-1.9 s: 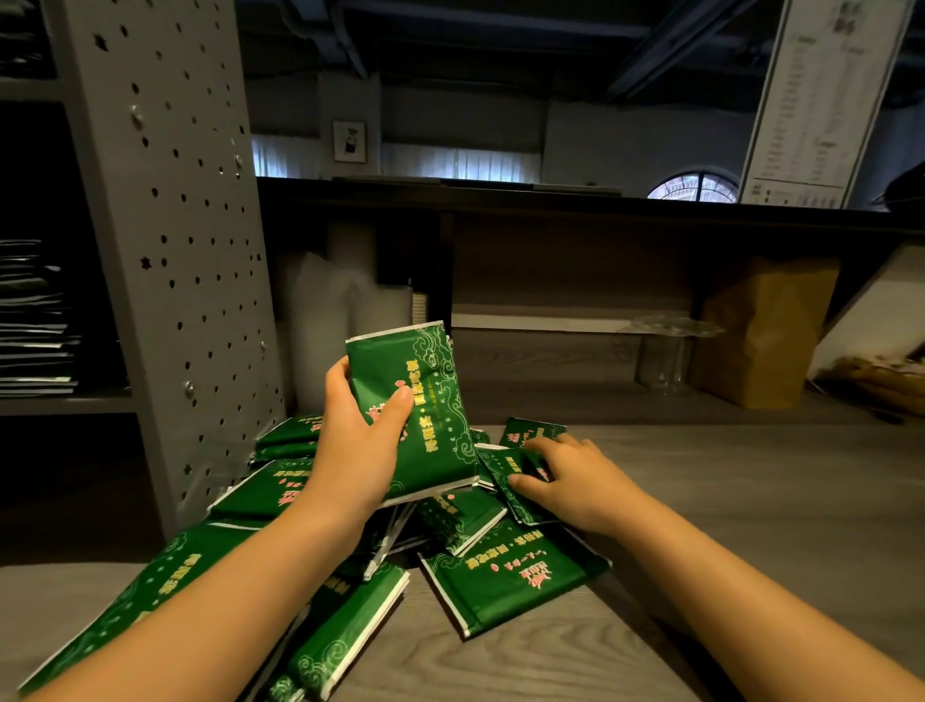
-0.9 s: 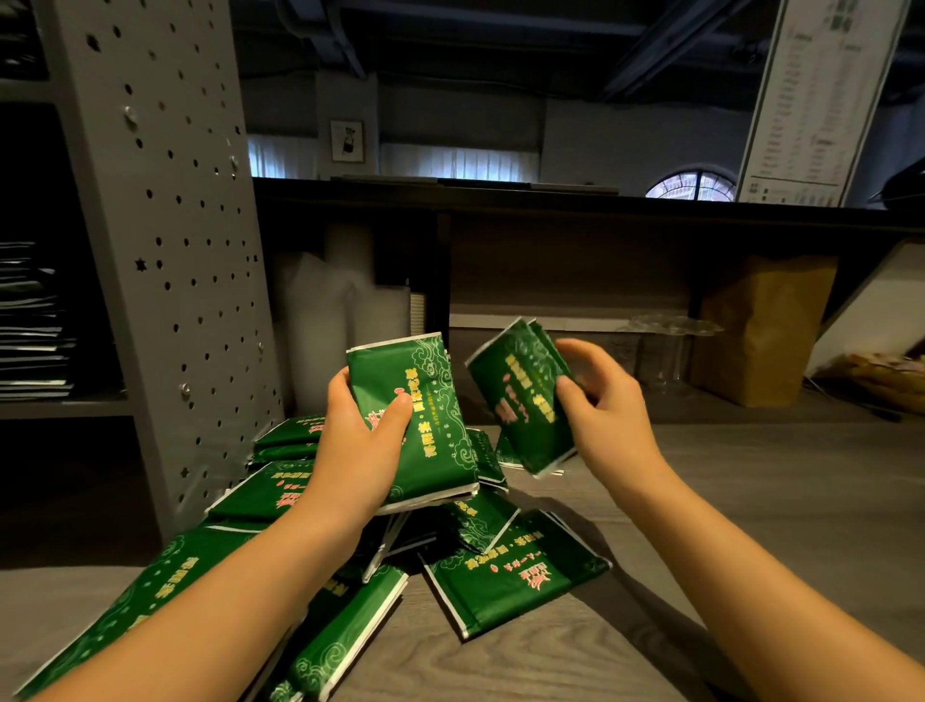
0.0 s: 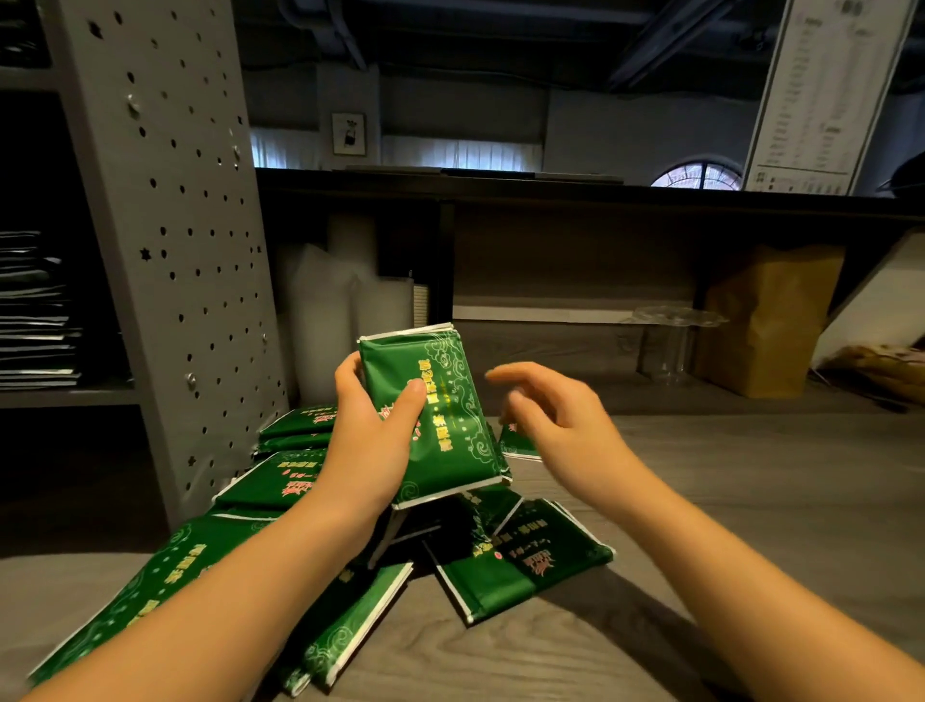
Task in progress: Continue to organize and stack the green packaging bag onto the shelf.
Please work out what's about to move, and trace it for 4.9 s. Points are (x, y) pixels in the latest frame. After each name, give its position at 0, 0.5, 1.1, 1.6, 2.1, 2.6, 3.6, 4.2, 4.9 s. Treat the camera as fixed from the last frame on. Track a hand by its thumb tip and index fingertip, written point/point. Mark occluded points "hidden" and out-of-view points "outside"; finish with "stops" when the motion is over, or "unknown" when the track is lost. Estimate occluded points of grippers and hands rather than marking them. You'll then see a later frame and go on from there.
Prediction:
stack of green packets: (434, 415) (418, 411) (423, 415) (432, 419) (439, 433) (446, 419) (411, 407) (456, 453) (378, 385)
green packet: (522, 559) (536, 562) (627, 474) (553, 381) (449, 434) hidden hidden hidden hidden
green packet: (488, 512) (488, 512) (488, 512) (488, 512) (488, 512) (488, 512) (546, 401) (470, 453) hidden
left hand: (418, 377)/(379, 345) (406, 373)/(365, 339) (413, 376)/(371, 343) (421, 382)/(395, 356) (433, 375)/(405, 345) (444, 382)/(400, 340) (403, 372)/(382, 345) (442, 375)/(430, 358) (370, 344)/(324, 314)
right hand: (509, 391)/(482, 372) (521, 542)/(504, 449) (606, 455)/(606, 426) (551, 370)/(546, 346) (454, 419)/(454, 365) (508, 379)/(492, 362) (554, 368)/(571, 335) (484, 402)/(499, 345) (506, 406)/(502, 402)

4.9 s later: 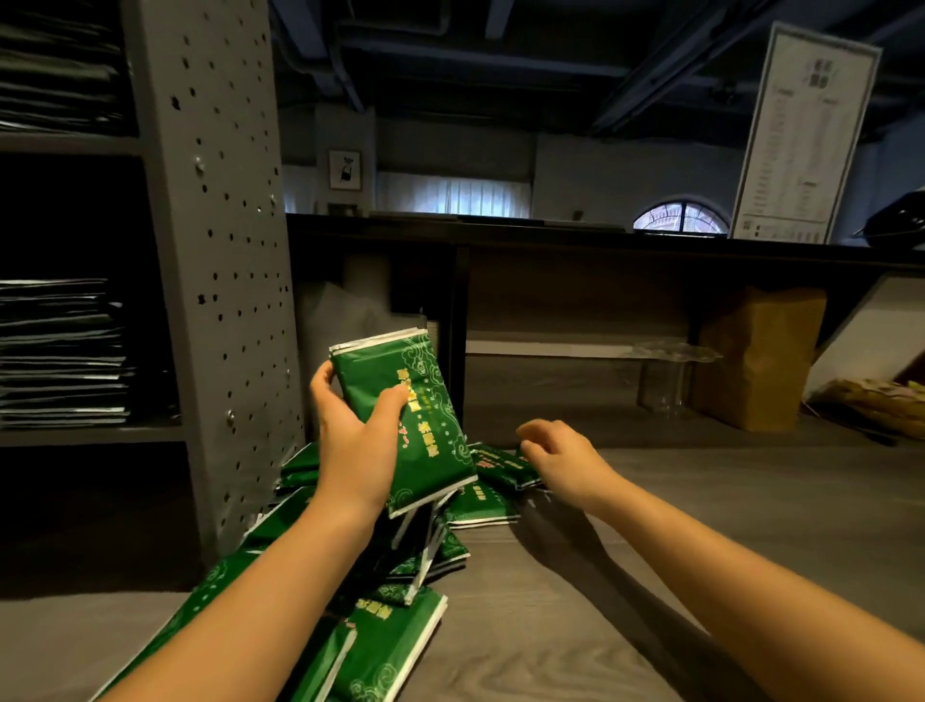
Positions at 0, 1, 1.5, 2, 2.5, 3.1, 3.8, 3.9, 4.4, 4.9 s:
stack of green packets: (408, 420) (451, 443) (428, 450) (458, 447) (451, 438) (456, 442) (449, 448) (443, 445) (428, 443) (446, 445)
green packet: (502, 466) (556, 440) (480, 433) (464, 444) hidden hidden hidden hidden hidden hidden
green packet: (565, 470) (565, 470) (565, 470) (565, 470) (539, 481) (571, 510) (566, 436) (561, 412) (476, 442) (464, 448)
left hand: (402, 381)/(356, 352) (445, 404)/(401, 368) (419, 400)/(416, 380) (460, 407)/(424, 376) (446, 396)/(395, 357) (451, 400)/(400, 363) (443, 402)/(398, 369) (436, 399)/(393, 370) (412, 381)/(393, 368) (456, 407)/(403, 365)
right hand: (521, 438)/(516, 435) (546, 434)/(556, 414) (464, 430)/(471, 388) (451, 444)/(474, 370) (530, 475)/(538, 435) (550, 505)/(562, 470) (562, 414)/(573, 378) (562, 393)/(566, 361) (474, 426)/(485, 368) (472, 424)/(482, 360)

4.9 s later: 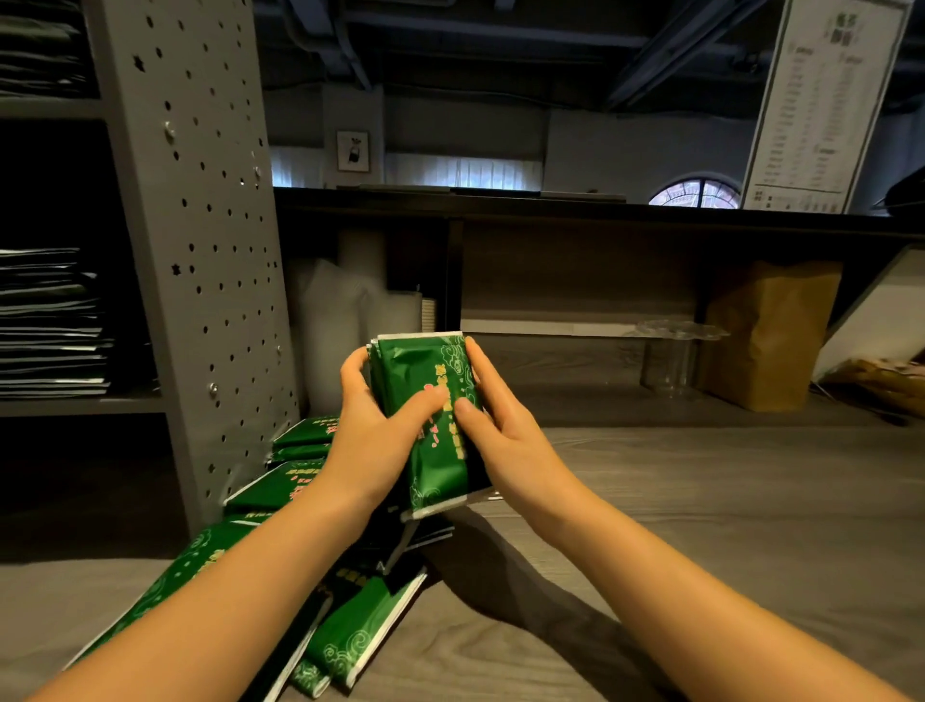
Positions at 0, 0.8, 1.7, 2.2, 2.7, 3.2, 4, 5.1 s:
stack of green packets: (429, 420) (341, 372) (341, 374) (376, 381) (396, 413) (421, 415) (360, 380) (390, 412)
green packet: hidden hidden (435, 478) (492, 479) (462, 392) (426, 412) hidden hidden
green packet: hidden hidden (383, 525) (383, 525) (383, 525) (383, 525) (445, 489) (427, 398)
left hand: (439, 382)/(386, 339) (352, 350)/(280, 290) (354, 351)/(281, 298) (384, 356)/(324, 306) (410, 366)/(393, 344) (441, 387)/(400, 342) (365, 351)/(305, 323) (411, 369)/(349, 335)
right hand: (456, 399)/(468, 335) (369, 496)/(358, 489) (448, 520)/(437, 474) (490, 484)/(496, 419) (458, 395)/(453, 363) (428, 424)/(453, 338) (446, 507)/(460, 457) (449, 393)/(440, 358)

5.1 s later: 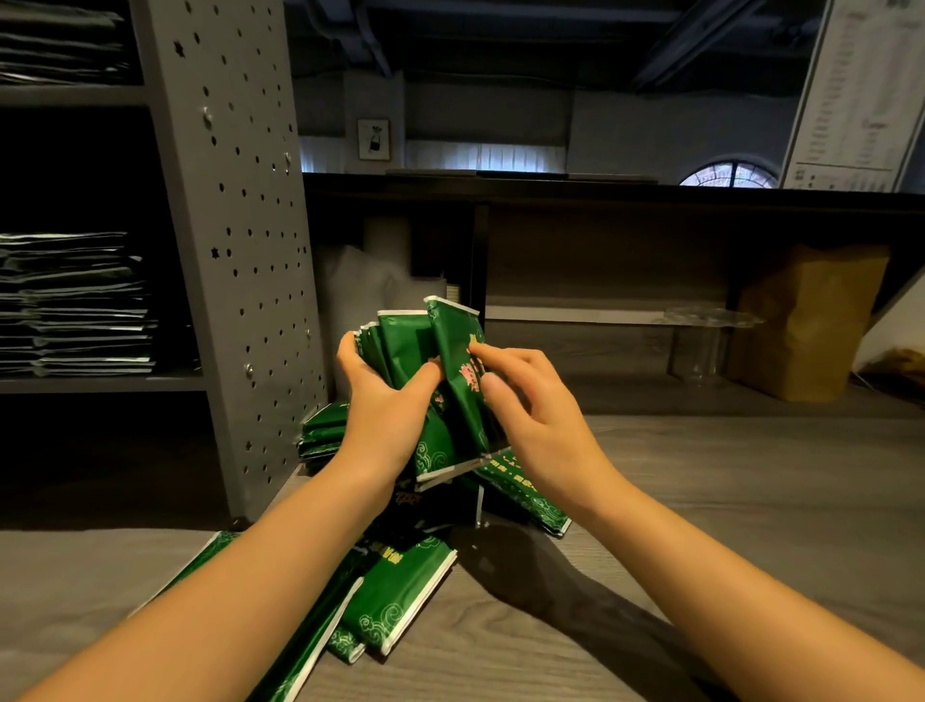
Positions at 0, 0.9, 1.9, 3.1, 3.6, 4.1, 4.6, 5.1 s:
stack of green packets: (419, 394) (447, 395) (440, 392) (426, 368) (396, 353) (424, 374) (441, 403) (465, 404)
green packet: (523, 492) (523, 492) (544, 374) hidden hidden hidden hidden hidden
green packet: hidden hidden hidden (424, 498) (464, 500) (544, 338) (464, 393) (471, 400)
left hand: (440, 351)/(378, 318) (461, 357)/(387, 325) (443, 360)/(398, 327) (424, 339)/(382, 323) (391, 326)/(337, 303) (423, 343)/(378, 322) (466, 344)/(377, 324) (486, 381)/(419, 329)
right hand: (479, 376)/(469, 341) (512, 375)/(492, 345) (553, 354)/(534, 348) (514, 390)/(491, 372) (469, 508)/(467, 433) (545, 368)/(533, 333) (467, 425)/(452, 380) (468, 403)/(465, 364)

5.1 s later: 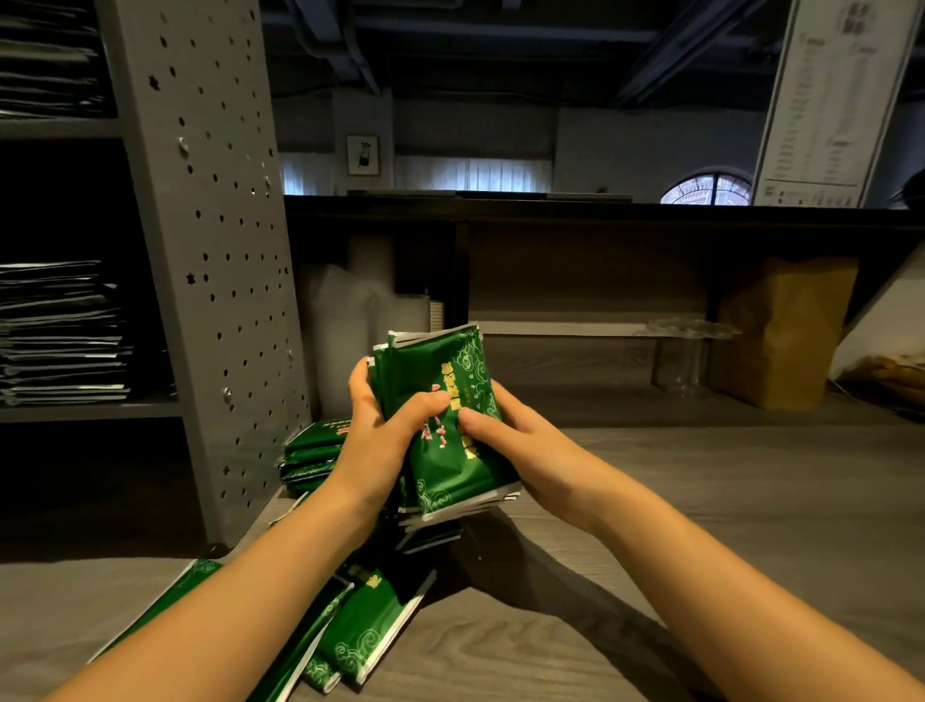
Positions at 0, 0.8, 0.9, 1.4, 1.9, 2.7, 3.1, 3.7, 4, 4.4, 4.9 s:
stack of green packets: (444, 423) (551, 533) (549, 542) (570, 582) (583, 592) (577, 578) (479, 440) (158, 164) outside outside outside
left hand: (463, 400)/(399, 348) (587, 549)/(548, 452) (594, 560)/(534, 439) (657, 619)/(510, 421) (629, 582)/(522, 438) (652, 540)/(541, 441) (523, 401)/(438, 316) outside outside outside outside
right hand: (446, 422)/(445, 382) (583, 590)/(602, 387) (586, 611)/(607, 400) (622, 654)/(612, 420) (609, 617)/(599, 437) (578, 566)/(595, 404) (462, 401)/(479, 293) outside/(83, 61) outside unknown

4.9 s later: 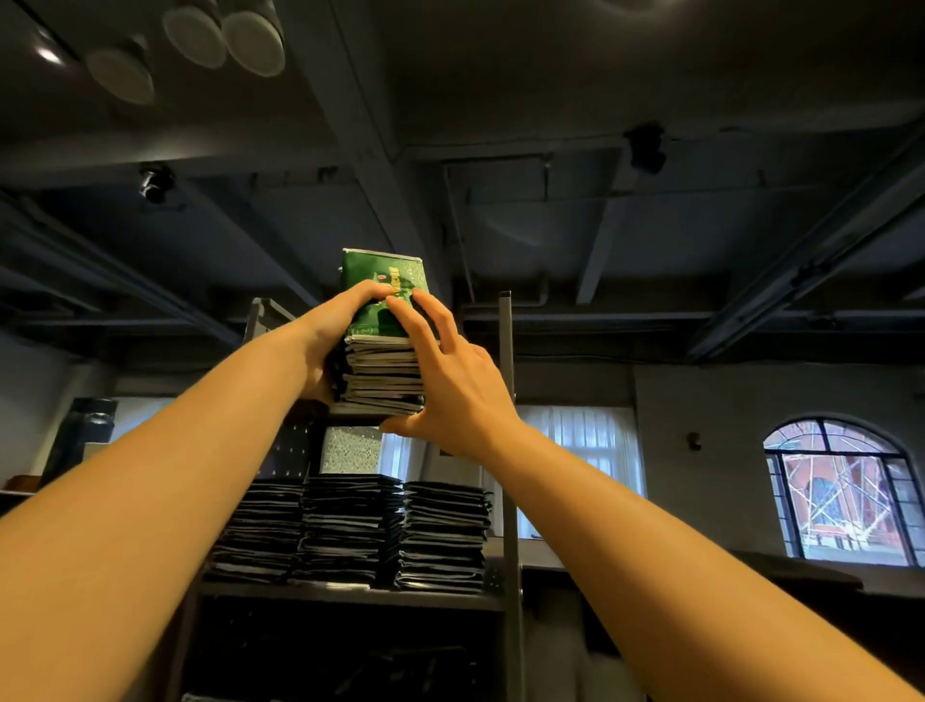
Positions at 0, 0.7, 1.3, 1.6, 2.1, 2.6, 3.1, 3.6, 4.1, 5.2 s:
stack of green packets: (383, 333) (345, 326) (297, 332) (292, 333) (302, 344) (302, 344) (302, 344) hidden hidden hidden
left hand: (401, 291)/(411, 348) (309, 334)/(304, 325) (322, 402)/(264, 353) (319, 404)/(269, 358) (380, 408)/(355, 358) (559, 547)/(540, 495) outside outside outside outside
right hand: (379, 420)/(385, 299) (334, 379)/(350, 288) (291, 382)/(311, 304) (291, 376)/(315, 286) (394, 361)/(389, 351) (575, 522)/(560, 511) outside outside outside outside

